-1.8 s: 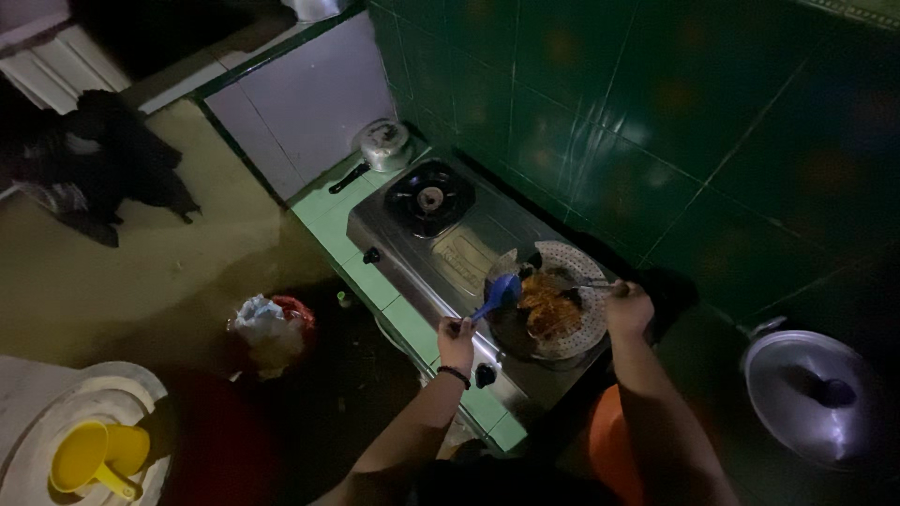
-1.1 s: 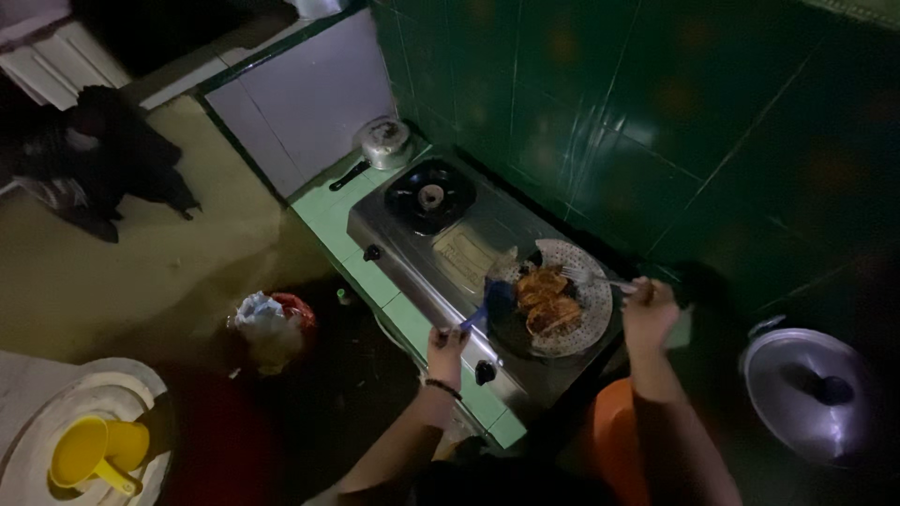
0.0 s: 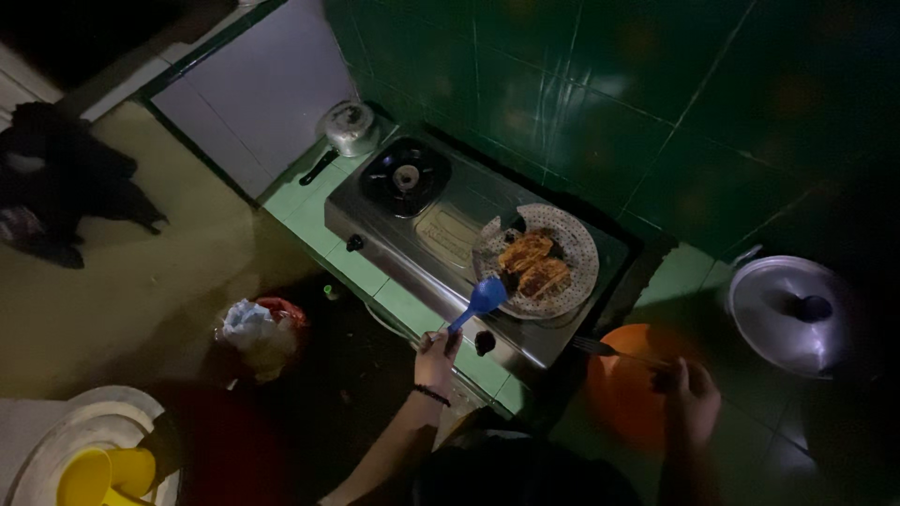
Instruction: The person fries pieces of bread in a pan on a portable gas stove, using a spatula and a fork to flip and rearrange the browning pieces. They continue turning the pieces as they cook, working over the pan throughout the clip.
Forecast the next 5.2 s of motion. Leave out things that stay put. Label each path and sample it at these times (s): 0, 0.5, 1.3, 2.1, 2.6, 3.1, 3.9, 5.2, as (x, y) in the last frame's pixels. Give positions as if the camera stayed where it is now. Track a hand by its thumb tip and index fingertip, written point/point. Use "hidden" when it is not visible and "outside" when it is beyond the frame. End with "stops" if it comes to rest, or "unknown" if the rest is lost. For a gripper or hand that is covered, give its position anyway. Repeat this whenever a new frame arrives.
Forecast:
metal fork: (623, 356) (630, 338) (606, 317) (558, 305) (558, 302) (576, 296) (594, 305) (637, 349)
right hand: (680, 357)/(666, 363) (682, 349)/(665, 348) (651, 332)/(641, 323) (564, 318)/(559, 310) (559, 326)/(558, 314) (590, 312)/(582, 298) (605, 319)/(597, 315) (694, 361)/(684, 359)

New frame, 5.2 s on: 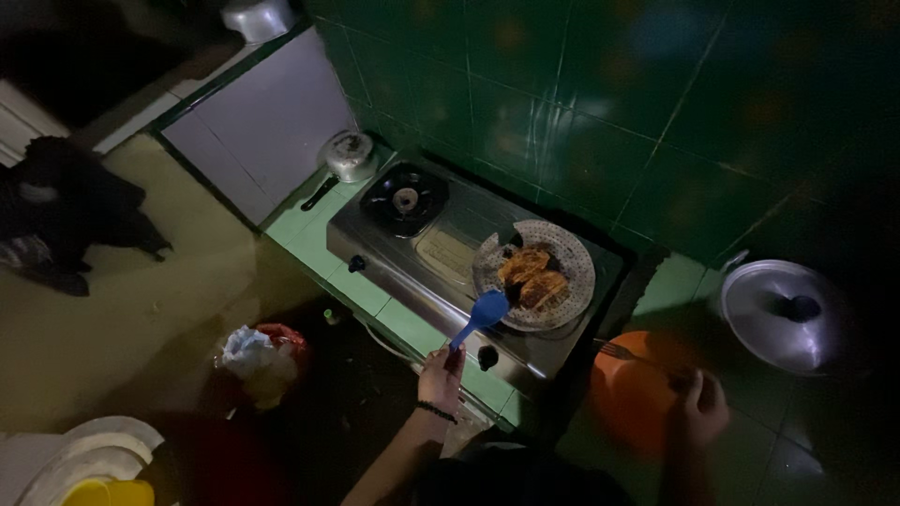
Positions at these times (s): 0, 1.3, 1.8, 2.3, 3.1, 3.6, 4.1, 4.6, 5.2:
blue plastic spatula: (480, 318) (483, 319) (481, 321) (480, 320) (480, 321) (477, 319) (478, 318) (480, 317) (504, 323)
metal fork: (640, 361) (623, 359) (621, 356) (592, 331) (550, 318) (570, 297) (576, 292) (602, 292) (605, 293)
left hand: (443, 349)/(445, 352) (446, 350)/(448, 352) (445, 350)/(446, 351) (445, 348)/(445, 354) (446, 348)/(445, 352) (443, 349)/(445, 351) (443, 347)/(445, 349) (445, 345)/(445, 350) (474, 342)/(468, 344)
right hand: (697, 372)/(687, 370) (675, 369)/(666, 368) (667, 363)/(656, 363) (603, 341)/(594, 334) (555, 331)/(549, 313) (604, 300)/(603, 299) (601, 308)/(598, 289) (644, 290)/(634, 293) (639, 289)/(647, 289)

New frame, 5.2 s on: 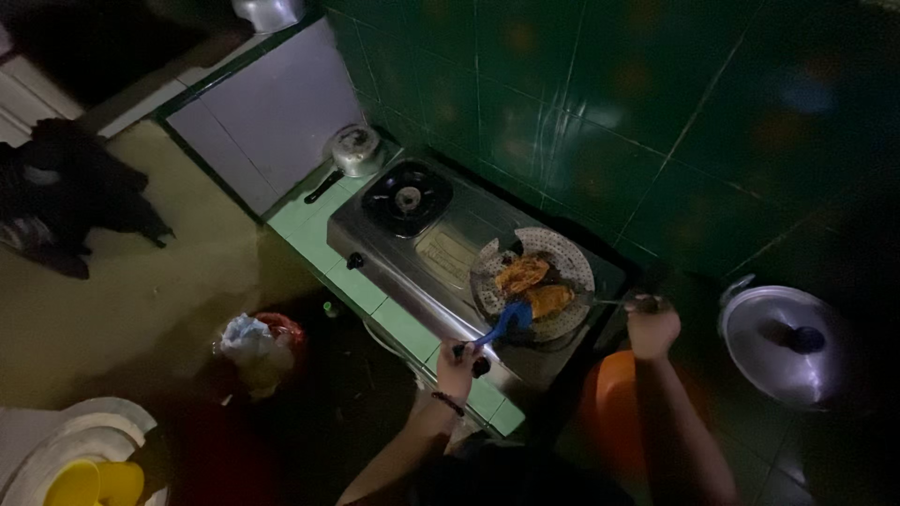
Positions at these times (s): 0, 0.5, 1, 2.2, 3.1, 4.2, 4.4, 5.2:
blue plastic spatula: (501, 326) (502, 325) (500, 324) (475, 319) (476, 315) (481, 305) (483, 305) (490, 295)
metal fork: (605, 301) (595, 300) (598, 288) (556, 278) (585, 274) (594, 273) (596, 268) (573, 272)
left hand: (470, 344)/(464, 345) (471, 341)/(464, 344) (468, 346)/(464, 345) (445, 344)/(443, 347) (447, 343)/(444, 345) (459, 328)/(453, 332) (461, 330)/(454, 333) (470, 317)/(462, 318)
right hand: (639, 299)/(647, 299) (627, 290)/(626, 290) (637, 285)/(636, 283) (585, 270)/(589, 269) (627, 272)/(614, 272) (625, 279)/(631, 270) (629, 275)/(633, 268) (603, 270)/(604, 271)

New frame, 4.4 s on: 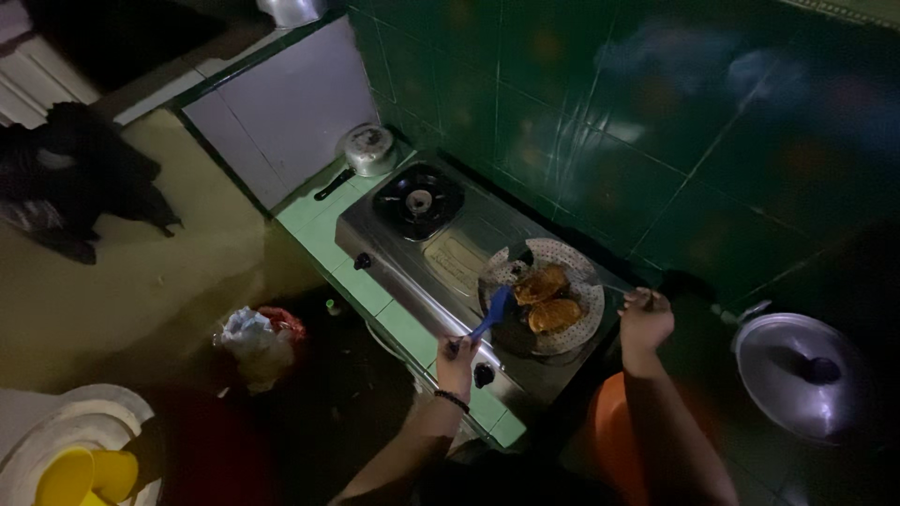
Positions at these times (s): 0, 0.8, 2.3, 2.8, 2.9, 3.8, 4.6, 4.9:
blue plastic spatula: (491, 315) (499, 306) (497, 308) (491, 328) (492, 330) (499, 326) (508, 327) (510, 327)
metal fork: (609, 287) (585, 289) (602, 295) (620, 314) (618, 317) (620, 309) (595, 311) (594, 311)
right hand: (642, 296)/(647, 290) (616, 289)/(617, 290) (631, 299)/(627, 298) (656, 310)/(656, 312) (648, 318)/(645, 317) (656, 317)/(655, 314) (622, 317)/(627, 310) (630, 311)/(623, 313)

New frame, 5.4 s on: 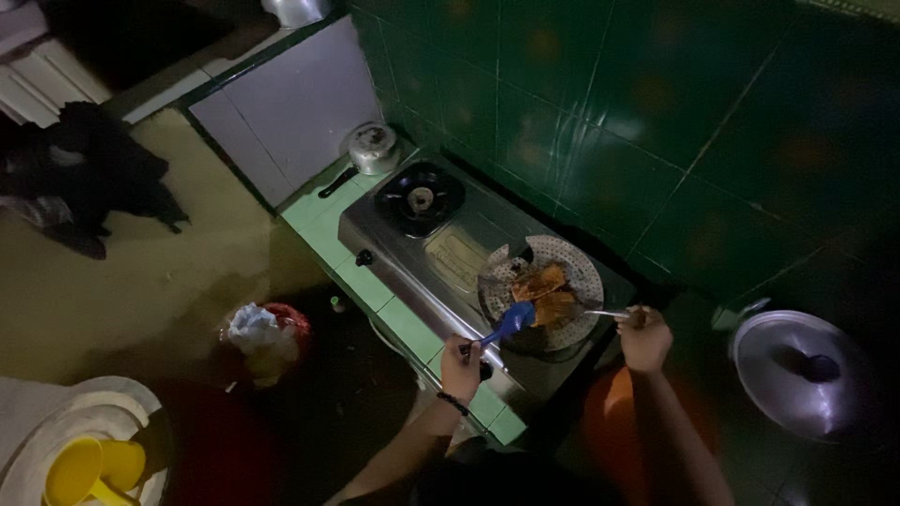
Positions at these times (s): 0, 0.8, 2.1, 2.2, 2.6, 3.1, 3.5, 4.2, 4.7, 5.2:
metal fork: (600, 312) (600, 330) (564, 334) (566, 335) (569, 332) (570, 335) (566, 334) (590, 324) (600, 327) (624, 317)
left hand: (477, 342)/(470, 346) (467, 346)/(463, 350) (501, 366)/(498, 355) (502, 366)/(499, 356) (501, 367)/(497, 355) (500, 367)/(498, 352) (501, 368)/(498, 358) (495, 358)/(493, 350) (476, 350)/(471, 344) (466, 348)/(463, 351)
right hand: (628, 318)/(632, 313) (609, 359)/(613, 352) (562, 365)/(565, 345) (562, 371)/(565, 356) (568, 371)/(571, 351) (567, 374)/(574, 337) (568, 373)/(571, 334) (606, 342)/(601, 332) (614, 341)/(612, 331) (633, 356)/(633, 331)

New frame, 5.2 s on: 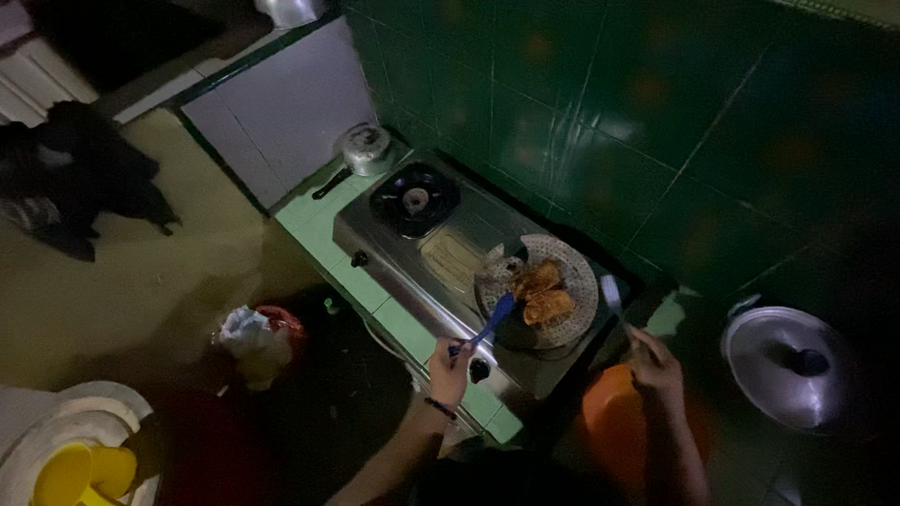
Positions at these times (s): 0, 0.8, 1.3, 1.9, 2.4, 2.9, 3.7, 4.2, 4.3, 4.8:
metal fork: (622, 315) (616, 377) (615, 388) (601, 380) stops
left hand: (466, 348)/(463, 351) (456, 353)/(450, 355) (453, 352)/(449, 353) (448, 349)/(444, 352) stops
right hand: (632, 353)/(631, 328) (657, 409)/(653, 397) (631, 418)/(630, 404) (629, 408)/(621, 396) stops

